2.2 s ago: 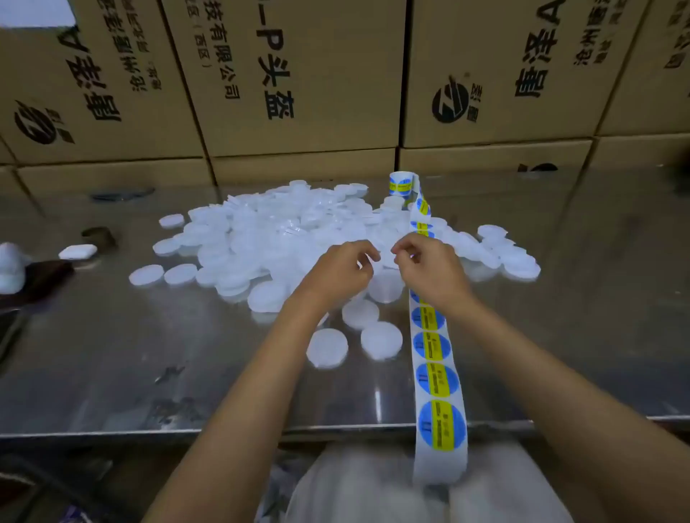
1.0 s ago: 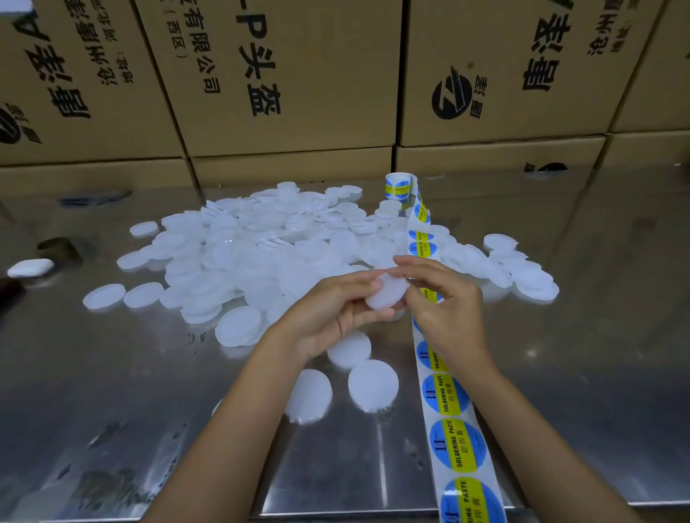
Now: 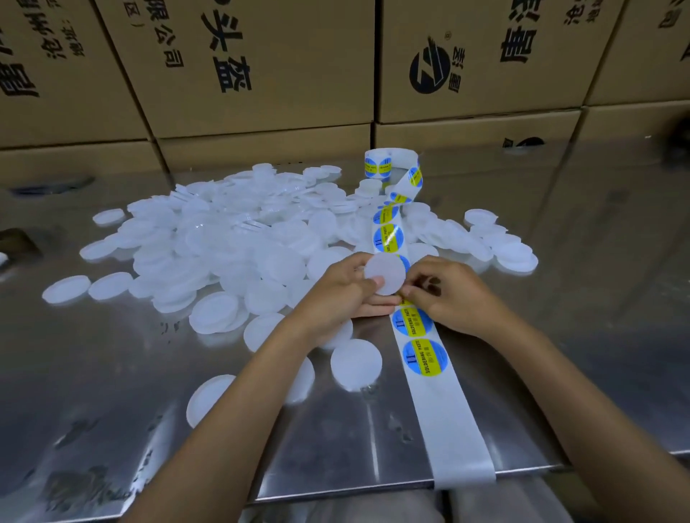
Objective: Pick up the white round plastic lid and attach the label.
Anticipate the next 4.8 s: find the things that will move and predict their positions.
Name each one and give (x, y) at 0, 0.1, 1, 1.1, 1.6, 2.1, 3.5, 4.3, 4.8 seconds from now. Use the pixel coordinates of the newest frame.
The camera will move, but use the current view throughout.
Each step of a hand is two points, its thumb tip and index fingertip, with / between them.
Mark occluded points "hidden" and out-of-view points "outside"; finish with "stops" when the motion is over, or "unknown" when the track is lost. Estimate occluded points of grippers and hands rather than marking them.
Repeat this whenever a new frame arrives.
white round plastic lid: (385, 273) (383, 268) (379, 264) (380, 264) (364, 251) (371, 250) (367, 254) (375, 254) (366, 260)
roll strip of blue and yellow labels: (408, 307) (405, 304) (400, 298) (404, 304) (401, 293) stops
round blue and yellow label: (425, 357) (419, 346) (414, 317) (416, 280) (377, 239) (374, 245) (368, 252) (375, 254) (366, 260)
round blue and yellow label: (412, 320) (407, 311) (407, 308) (407, 307) (407, 317) stops
left hand: (381, 280)/(391, 269) (378, 274)/(388, 265) (372, 271)/(380, 261) (373, 269)/(386, 260) (353, 246)/(375, 245) (355, 246)/(375, 245) (361, 247)/(357, 239) (377, 262)/(372, 232) (358, 236)/(358, 246)
right hand: (406, 290)/(406, 292) (412, 299)/(408, 295) (410, 307)/(413, 302) (422, 282)/(425, 272) (371, 246)/(381, 229) (368, 250)/(377, 233) (365, 253)/(365, 233) (388, 236)/(373, 239) (367, 251)/(373, 251)

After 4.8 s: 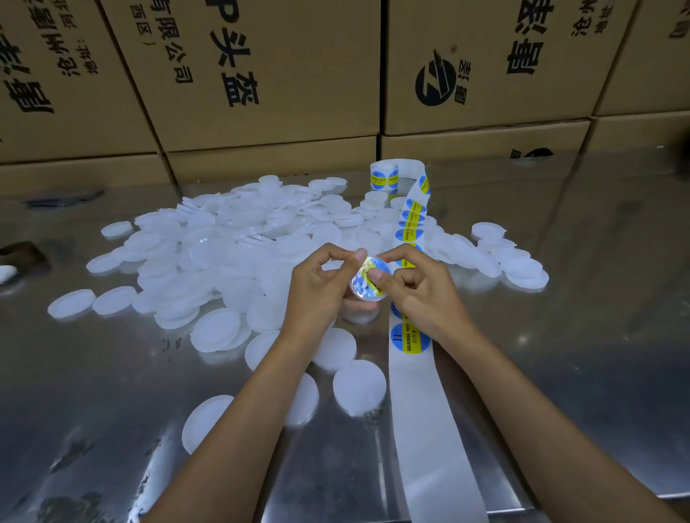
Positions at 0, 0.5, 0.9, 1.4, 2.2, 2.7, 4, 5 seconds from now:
white round plastic lid: (370, 278) (554, 230) (571, 244) (595, 263) stops
white round plastic lid: hidden hidden hidden hidden hidden (406, 281) (416, 257) (400, 246)
roll strip of blue and yellow labels: (406, 310) (406, 310) (406, 310) (420, 301) (400, 282) (438, 304) (438, 304) (446, 291)
round blue and yellow label: (370, 278) (554, 229) (571, 243) (595, 261) stops
round blue and yellow label: (411, 338) (411, 338) (411, 338) (421, 340) (401, 298) (437, 333) (430, 318) (406, 242)
round blue and yellow label: hidden (409, 309) (409, 309) (422, 307) (401, 255) (430, 304) stops
left hand: (362, 253)/(363, 262) (351, 269)/(366, 256) (356, 273)/(375, 258) (427, 306)/(409, 276) (418, 257)/(397, 231) (395, 287)/(405, 271) (394, 251)/(405, 255) (379, 249)/(398, 243)
right hand: (372, 268)/(378, 267) (568, 235)/(564, 234) (565, 241)/(580, 228) (456, 239)/(453, 245) (424, 246)/(410, 236) (460, 273)/(461, 250) (421, 318)/(429, 302) (403, 247)/(417, 232)

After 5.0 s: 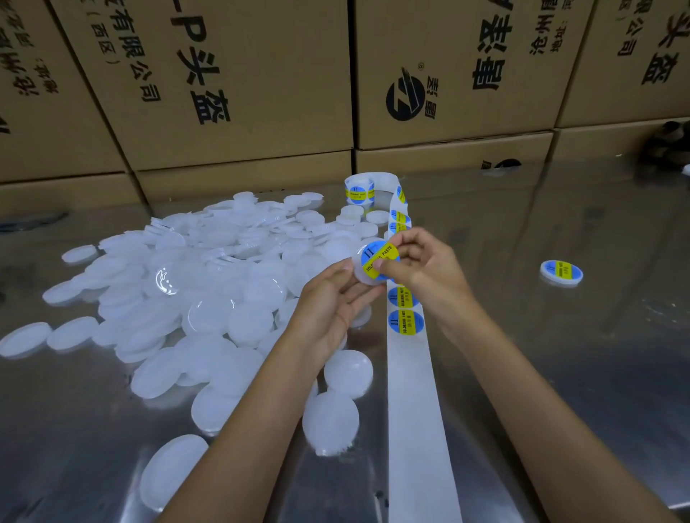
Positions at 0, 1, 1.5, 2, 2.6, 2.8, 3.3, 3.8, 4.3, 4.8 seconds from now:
white round plastic lid: (372, 263) (377, 268) (388, 273) (369, 271) (381, 269) (368, 273) (383, 281) (510, 272) (521, 279) (521, 279)
white round plastic lid: hidden hidden hidden (356, 316) (356, 316) (356, 316) (356, 316) (356, 316) (355, 311) (372, 283)
round blue and yellow label: (378, 259) (377, 267) (388, 273) (369, 271) (381, 268) (368, 273) (383, 281) (510, 271) (521, 277) (521, 277)
left hand: (351, 267)/(371, 260) (358, 270)/(376, 262) (371, 270)/(391, 266) (368, 269)/(363, 247) (385, 290)/(378, 243) (373, 275)/(364, 248) (373, 276)/(379, 255) (349, 282)/(361, 257) (365, 316)/(360, 290) (384, 294)/(374, 247)
right hand: (374, 265)/(387, 249) (374, 269)/(395, 240) (392, 247)/(395, 269) (357, 282)/(367, 262) (399, 257)/(385, 251) (378, 263)/(371, 260) (392, 264)/(380, 270) (528, 272)/(520, 280) (459, 271)/(449, 259) (382, 278)/(384, 299)

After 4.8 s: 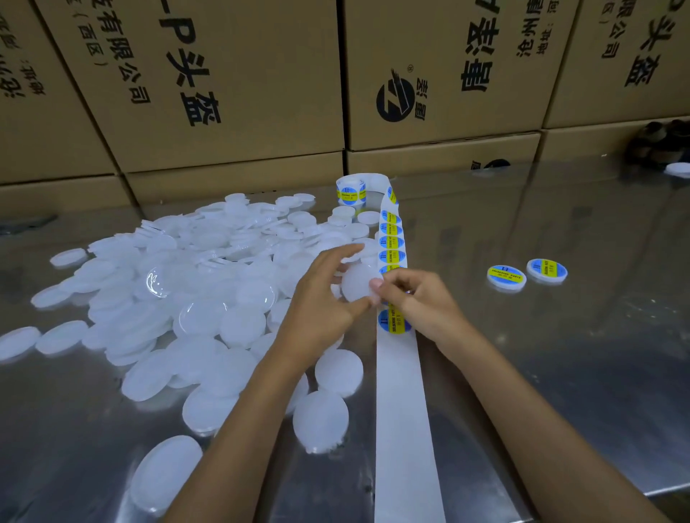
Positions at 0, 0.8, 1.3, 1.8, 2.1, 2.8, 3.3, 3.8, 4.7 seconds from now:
white round plastic lid: (361, 284) (351, 262) (365, 273) (355, 266) (357, 270) (372, 277) (372, 267) (381, 283) (363, 280)
roll strip of blue and yellow labels: (395, 320) (387, 319) (388, 320) (379, 320) stops
round blue and yellow label: (395, 320) (387, 321) (386, 318) (402, 275) (389, 269) (375, 275) (372, 266) (381, 283) (363, 280)
left hand: (374, 294)/(363, 248) (353, 267)/(352, 265) (367, 277)/(365, 277) (350, 272)/(349, 282) (352, 280)/(359, 244) (354, 279)/(373, 249) (357, 271)/(370, 243) (383, 292)/(376, 263) (370, 284)/(364, 254)
right hand: (372, 279)/(373, 299) (384, 321)/(382, 307) (388, 319)/(386, 307) (400, 275)/(409, 266) (383, 272)/(396, 260) (370, 281)/(384, 266) (356, 276)/(377, 258) (393, 252)/(388, 275) (384, 263)/(366, 261)

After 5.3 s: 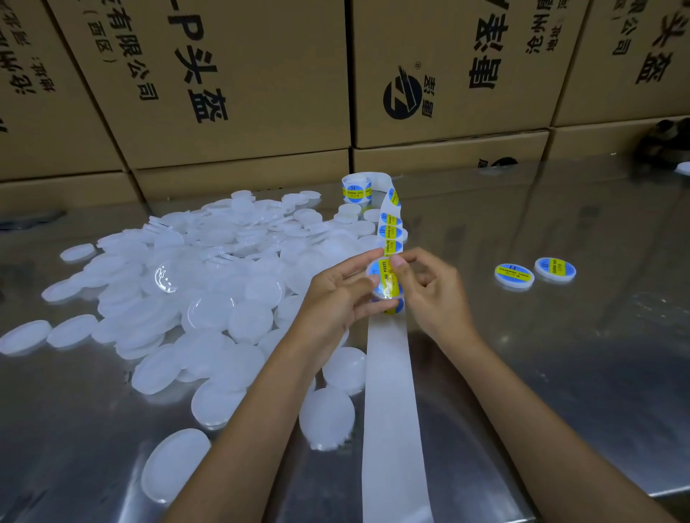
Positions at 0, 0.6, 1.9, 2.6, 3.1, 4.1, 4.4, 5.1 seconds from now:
white round plastic lid: (386, 277) (440, 260) (503, 271) stops
white round plastic lid: (344, 369) (344, 369) (346, 359) (361, 263) (357, 260) (370, 261) (374, 264) (386, 267)
round blue and yellow label: (386, 277) (440, 258) (503, 269) stops
round blue and yellow label: (388, 303) (388, 303) (388, 303) (388, 303) (397, 301) (392, 297) (407, 261) (393, 266)
left hand: (377, 279)/(385, 253) (352, 274)/(358, 258) (314, 265)/(332, 256) (347, 274)/(350, 258) (348, 271)/(348, 266) (364, 272)/(371, 273) (372, 273)/(376, 274) (381, 273)/(390, 266)
right hand: (394, 256)/(389, 267) (445, 262)/(452, 245) (343, 354)/(350, 337) (408, 272)/(402, 264) (394, 302)/(399, 288) (401, 287)/(402, 294) (409, 267)/(415, 259) (389, 272)/(403, 258)

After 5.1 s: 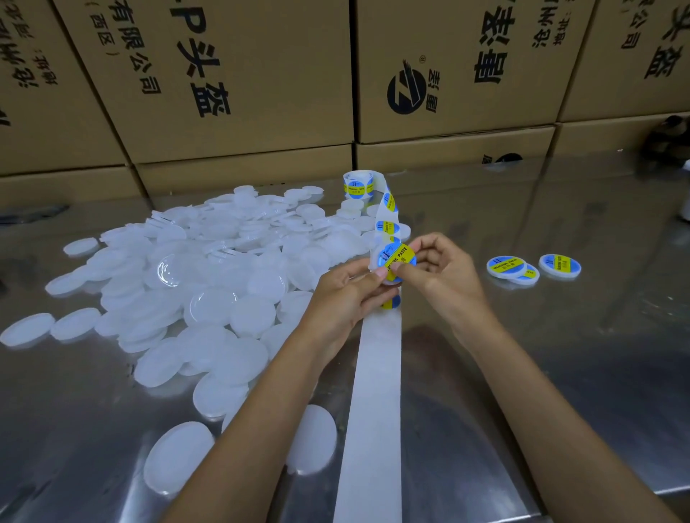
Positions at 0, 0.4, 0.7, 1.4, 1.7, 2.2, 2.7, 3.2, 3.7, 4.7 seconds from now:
white round plastic lid: (389, 262) (390, 265) (389, 257) (387, 267) (379, 269) (392, 278) (384, 282) (401, 268) (508, 265) (488, 266)
white round plastic lid: hidden hidden hidden hidden hidden hidden hidden hidden (349, 308) (372, 270)
roll strip of blue and yellow labels: (383, 315) (383, 315) (383, 315) (383, 315) (383, 315) (383, 315) (383, 315) (383, 315) (383, 315) (397, 309)
round blue and yellow label: (397, 260) (392, 264) (389, 257) (387, 267) (379, 268) (391, 278) (385, 280) (402, 268) (510, 263) (488, 265)
left hand: (384, 268)/(393, 261) (382, 270)/(392, 264) (372, 261)/(389, 260) (386, 277)/(381, 242) (376, 259)/(367, 254) (391, 280)/(392, 256) (379, 261)/(373, 268) (386, 290)/(392, 248) (318, 273)/(342, 248) (357, 259)/(359, 266)
right hand: (392, 267)/(407, 253) (390, 270)/(402, 256) (375, 266)/(388, 257) (409, 243)/(409, 280) (362, 270)/(377, 272) (396, 251)/(400, 285) (372, 280)/(370, 268) (415, 253)/(400, 251) (522, 269)/(548, 259) (381, 313)/(387, 293)

